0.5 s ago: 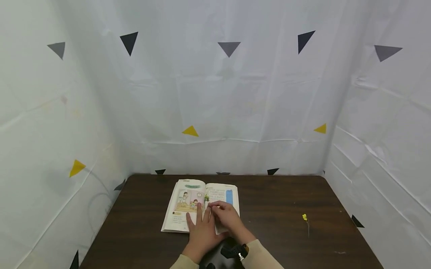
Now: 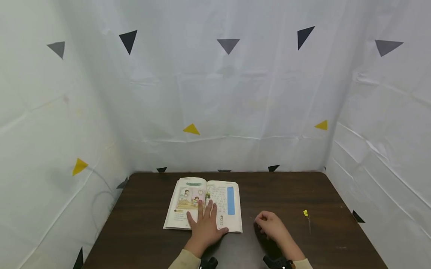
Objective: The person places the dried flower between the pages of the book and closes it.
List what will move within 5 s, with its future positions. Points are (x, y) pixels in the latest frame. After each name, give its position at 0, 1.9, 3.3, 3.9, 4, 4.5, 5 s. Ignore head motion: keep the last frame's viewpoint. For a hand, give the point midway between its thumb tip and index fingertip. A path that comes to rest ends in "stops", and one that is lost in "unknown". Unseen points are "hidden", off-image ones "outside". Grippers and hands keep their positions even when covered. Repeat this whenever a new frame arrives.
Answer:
yellow dried flower with thin stem: (307, 217) hidden (284, 215) (276, 211) stops
left hand: (224, 213) (221, 220) (224, 217) (230, 219) (231, 222) (230, 225) (229, 221)

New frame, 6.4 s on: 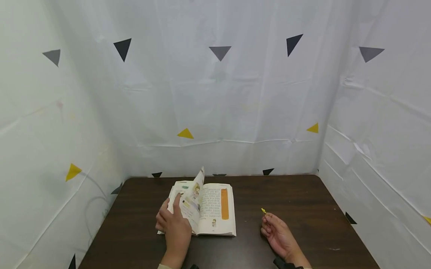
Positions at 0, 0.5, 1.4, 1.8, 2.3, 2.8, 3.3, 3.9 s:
yellow dried flower with thin stem: (265, 212) (263, 213) (207, 195) (202, 200) stops
left hand: (186, 203) (211, 217) (209, 224) (204, 219) (204, 218) (204, 220) (186, 216) (174, 219)
right hand: (266, 214) (266, 214) (209, 192) (205, 195) (203, 204) (204, 207) (241, 202) (226, 226)

